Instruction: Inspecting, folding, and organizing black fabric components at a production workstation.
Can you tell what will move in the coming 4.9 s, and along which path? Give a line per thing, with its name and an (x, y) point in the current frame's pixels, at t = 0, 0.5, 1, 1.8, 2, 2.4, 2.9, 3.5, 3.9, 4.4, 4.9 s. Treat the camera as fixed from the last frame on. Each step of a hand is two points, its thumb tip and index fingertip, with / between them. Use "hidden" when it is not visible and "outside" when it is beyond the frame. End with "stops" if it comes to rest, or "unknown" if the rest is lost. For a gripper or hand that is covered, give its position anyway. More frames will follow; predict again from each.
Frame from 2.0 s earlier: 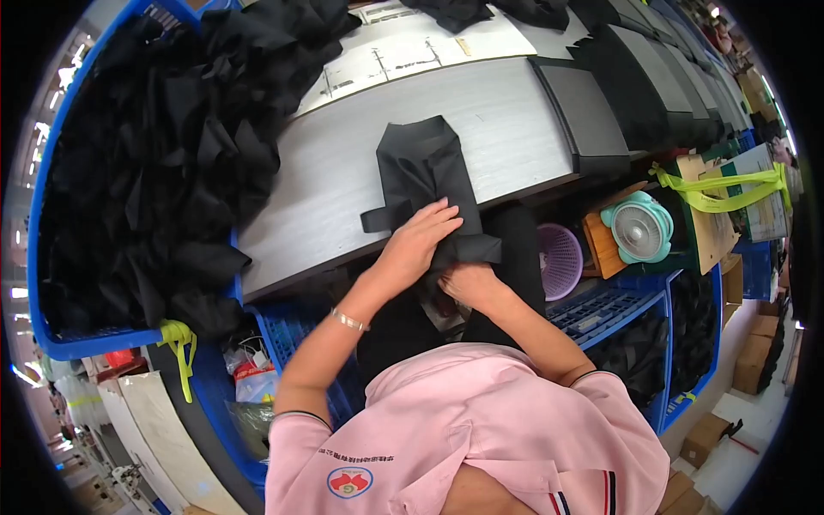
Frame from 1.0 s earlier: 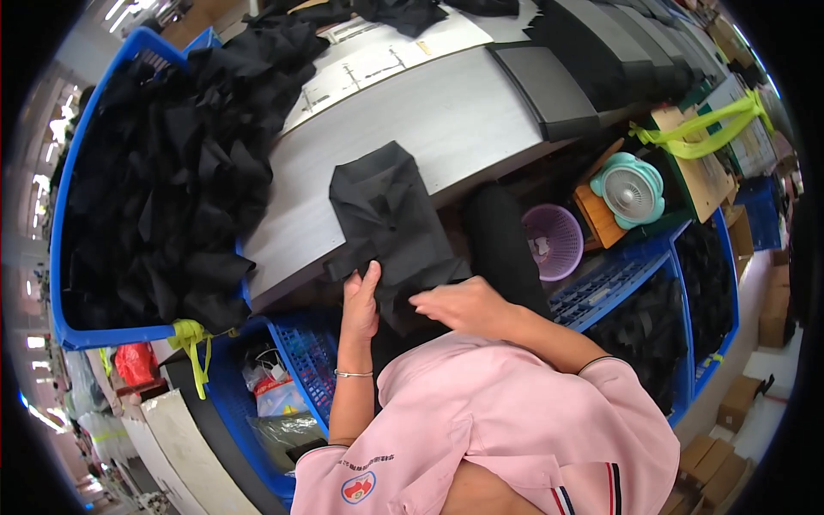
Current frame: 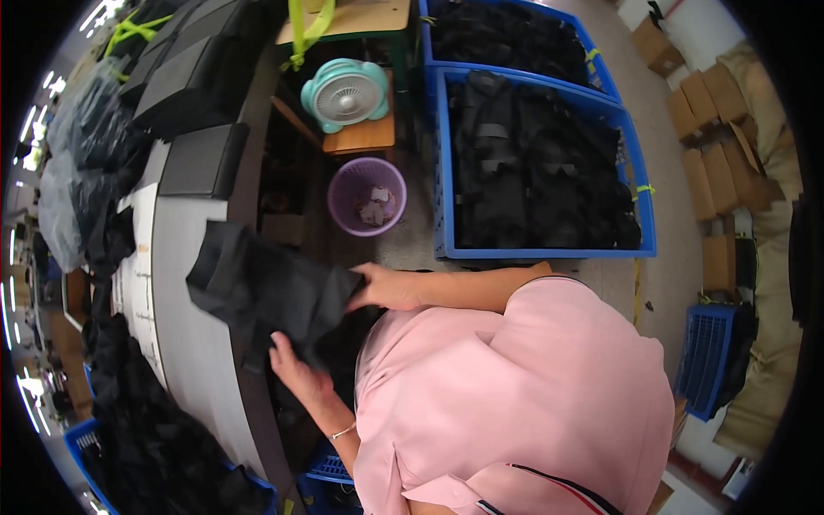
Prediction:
black fabric pouch with strap: (273, 290) (580, 113) hidden hidden hidden hidden hidden hidden hidden hidden hidden
black fabric pouch with strap: hidden hidden hidden (117, 368) (170, 328) (188, 300) (199, 310) (208, 331) (194, 331) (200, 314) (197, 324)
left hand: (273, 334)/(277, 319) (309, 344)/(311, 329) (261, 372)/(259, 361) (172, 361)/(156, 370) (234, 349)/(215, 350) (215, 327)/(190, 331) (210, 349)/(202, 339) (183, 342)/(170, 323) (169, 338)/(167, 340) (203, 326)/(184, 326) (214, 336)/(216, 338)
right hand: (341, 308)/(325, 280) (591, 146)/(596, 149) (391, 214)/(381, 195) (295, 300)/(272, 297) (229, 273)/(210, 268) (227, 294)/(215, 276) (219, 331)/(212, 319) (180, 294)/(171, 298) (156, 281)/(162, 283) stops

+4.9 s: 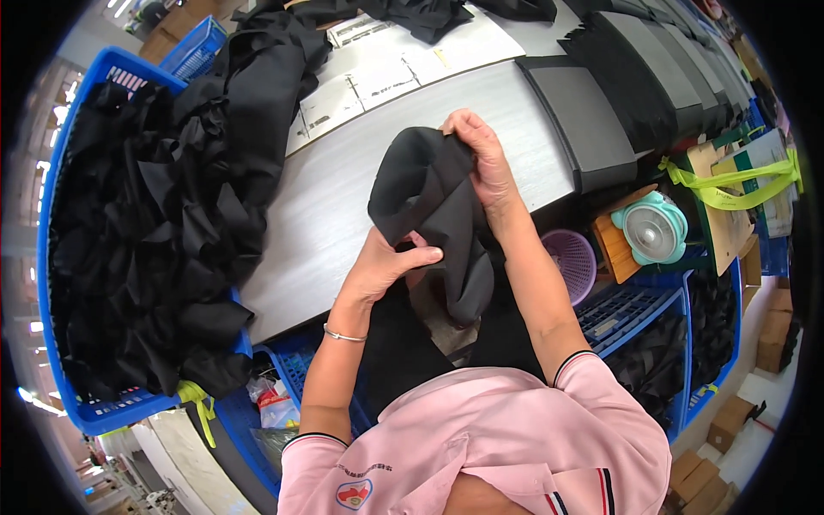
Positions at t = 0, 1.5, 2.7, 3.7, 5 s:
black fabric pouch with strap: (435, 212) (392, 204) (419, 175) (339, 223) (403, 219)
left hand: (435, 247)/(427, 244) (360, 210)/(342, 236) (470, 287)/(380, 227) (323, 294)/(300, 265) (404, 234)/(405, 211)
right hand: (457, 123)/(455, 129) (427, 243)/(429, 222) (460, 228)/(475, 223) (431, 227)/(422, 194) (460, 254)/(457, 236)

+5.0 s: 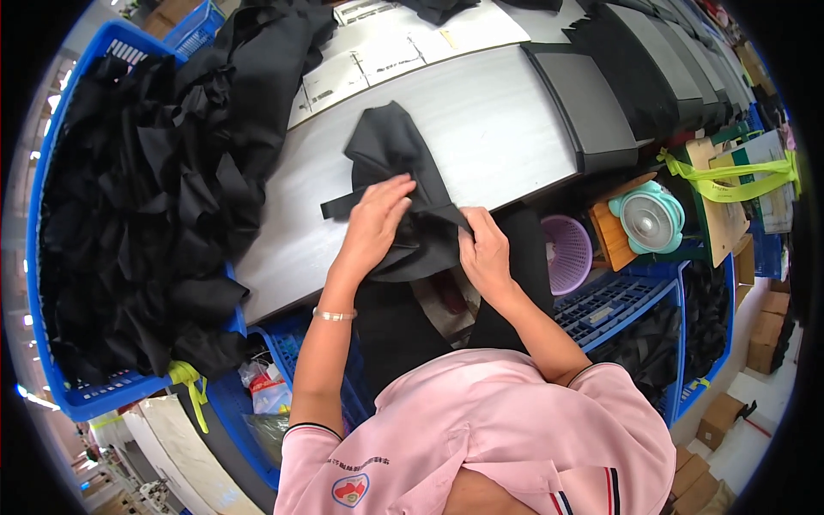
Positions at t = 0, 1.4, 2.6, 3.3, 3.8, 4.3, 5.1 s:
black fabric pouch with strap: (406, 193) (402, 171) (381, 168) (384, 156) (413, 179) (476, 220) (474, 223)
flat black and gray insert panel: (583, 102) (586, 101) (465, 281) (468, 268) (474, 295) hidden hidden
left hand: (407, 208)/(409, 185) (410, 182)/(399, 134) (431, 269)/(426, 250) (378, 212)/(371, 206) (398, 250)/(409, 208) (489, 313)/(505, 276) (469, 300)/(476, 259)
right hand: (462, 231)/(460, 211) (566, 105)/(581, 100) (489, 308)/(489, 272) (491, 294)/(496, 256) (487, 305)/(482, 272) (476, 259)/(478, 232) (499, 235)/(479, 223)

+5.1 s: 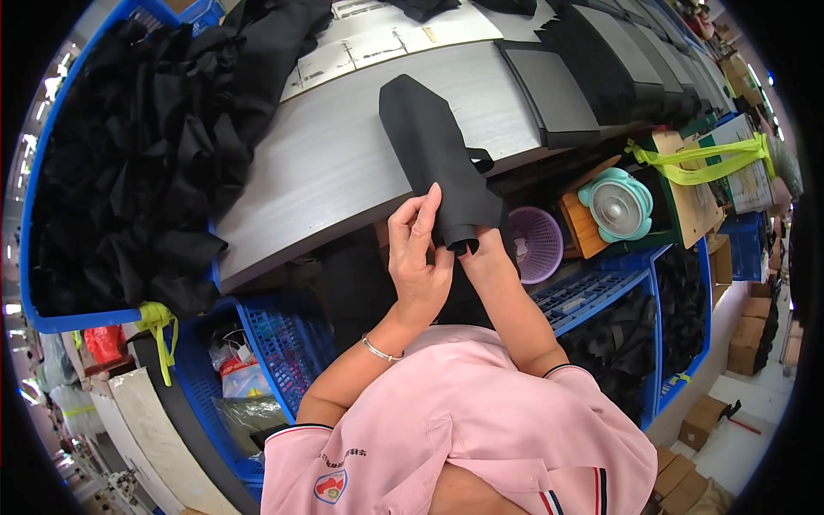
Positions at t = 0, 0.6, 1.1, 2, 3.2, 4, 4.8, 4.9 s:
black fabric pouch with strap: (438, 161) (421, 163) (405, 167) (404, 146) (460, 223) (631, 425) (607, 448) (599, 437)
left hand: (435, 244)/(439, 191) (429, 250)/(411, 197) (366, 241)/(371, 219) (400, 238)/(410, 253) (460, 243)/(455, 190) (415, 258)/(417, 250) (409, 259)/(409, 247) (409, 264)/(409, 249)
right hand: (462, 181)/(445, 174) (441, 175)/(425, 168) (416, 203)/(411, 191) (390, 230)/(398, 223) (474, 254)/(476, 238) (608, 432)/(610, 433) (586, 459)/(588, 449) (579, 448)/(577, 446)

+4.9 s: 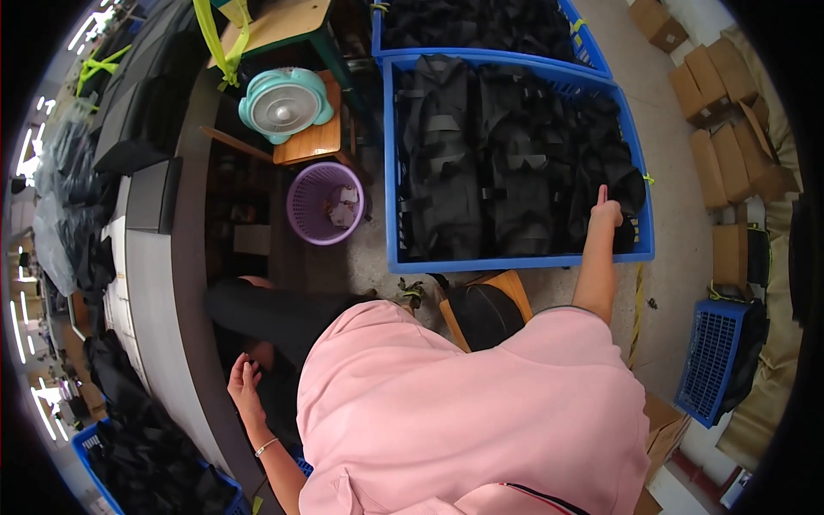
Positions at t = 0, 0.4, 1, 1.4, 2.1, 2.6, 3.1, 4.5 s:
black fabric pouch with strap: (608, 170) (614, 130) hidden hidden hidden hidden hidden hidden
black fabric pouch with strap: (103, 262) (103, 262) (103, 262) (103, 262) (99, 264) (160, 362) (154, 339) (204, 350)
right hand: (613, 201)/(612, 201) (624, 159)/(629, 167) (486, 128)/(484, 110) (196, 296)/(187, 298) (122, 257)/(118, 259) (213, 372)/(207, 373) (218, 361)/(206, 364) (194, 364)/(192, 355)

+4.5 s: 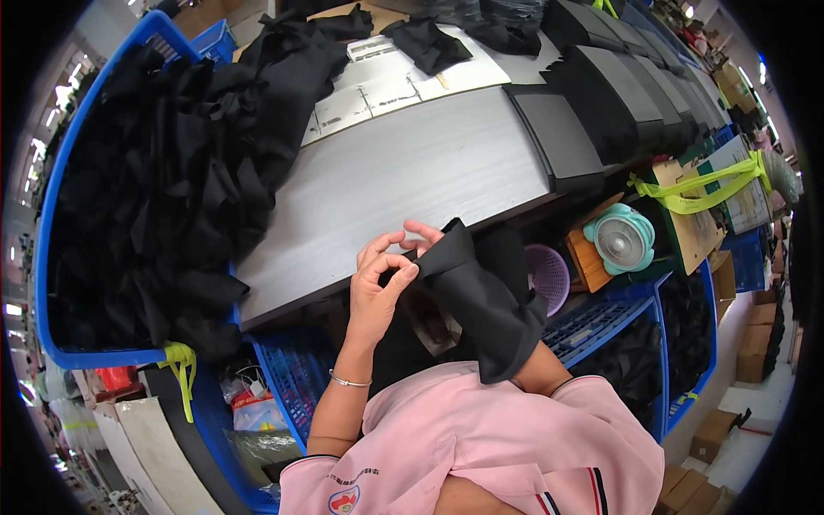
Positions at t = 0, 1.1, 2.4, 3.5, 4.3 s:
black fabric pouch with strap: (487, 303) (399, 246) (384, 314) (369, 281) (377, 188)
left hand: (417, 272)/(413, 269) (350, 194)/(363, 202) (364, 232)/(382, 208) (410, 280)/(407, 263) (376, 245)/(381, 229)
right hand: (408, 249)/(400, 228) (392, 271)/(386, 264) (398, 305)/(390, 308) (439, 239)/(443, 216) (440, 131)/(432, 128)

